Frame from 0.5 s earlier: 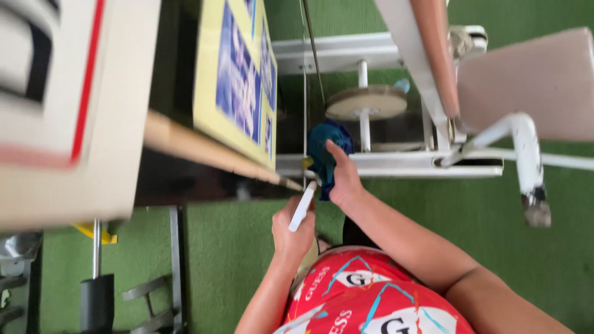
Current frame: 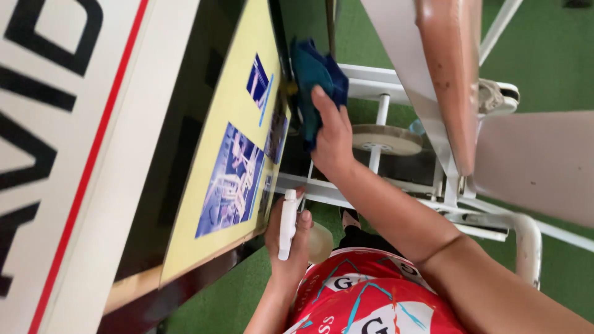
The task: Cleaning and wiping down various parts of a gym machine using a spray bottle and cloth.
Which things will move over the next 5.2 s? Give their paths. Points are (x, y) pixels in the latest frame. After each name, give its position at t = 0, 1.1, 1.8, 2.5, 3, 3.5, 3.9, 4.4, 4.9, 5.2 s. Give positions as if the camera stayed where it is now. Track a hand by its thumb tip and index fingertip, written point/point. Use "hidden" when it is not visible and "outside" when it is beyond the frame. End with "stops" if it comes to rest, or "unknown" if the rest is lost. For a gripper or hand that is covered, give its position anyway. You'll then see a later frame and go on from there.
white-nozzle spray bottle: (291, 228) (296, 182) (303, 163) (300, 158) (298, 179) (295, 227) (284, 276) (288, 305) (286, 302) (291, 293)
blue cleaning cloth: (316, 83) outside outside (285, 39) (302, 80) (308, 91) (304, 156) (303, 155) (296, 191) (304, 157)
left hand: (306, 214)/(297, 193) (303, 164)/(291, 152) (309, 142)/(299, 131) (309, 137)/(299, 125) (307, 160)/(297, 148) (302, 216)/(287, 200) (292, 268)/(281, 245) (294, 302)/(286, 275) (294, 301)/(287, 275) (297, 289)/(289, 265)
right hand: (321, 93)/(308, 85) (313, 12)/(310, 5) (316, 3)/(309, 1) (291, 41)/outside (297, 120)/(299, 92) (311, 104)/(294, 106) (295, 162)/(281, 162) (300, 157)/(285, 159) (296, 185)/(281, 186) (305, 145)/(294, 152)

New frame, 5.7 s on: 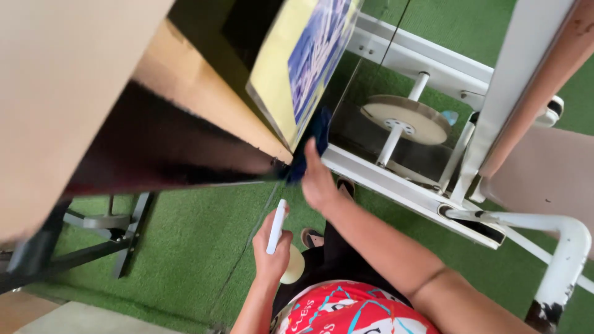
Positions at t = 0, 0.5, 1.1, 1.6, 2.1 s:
white-nozzle spray bottle: (277, 234) (278, 240) (272, 243) (267, 257) (238, 305)
blue cleaning cloth: (311, 141) (301, 164) (304, 153) (291, 164) (261, 239)
left hand: (286, 234)/(284, 207) (286, 240)/(284, 213) (283, 241)/(278, 216) (280, 253)/(272, 233) (247, 297)/(243, 284)
right hand: (311, 140)/(304, 142) (309, 140)/(292, 144) (312, 131)/(292, 136) (286, 172)/(282, 163) (261, 226)/(251, 228)

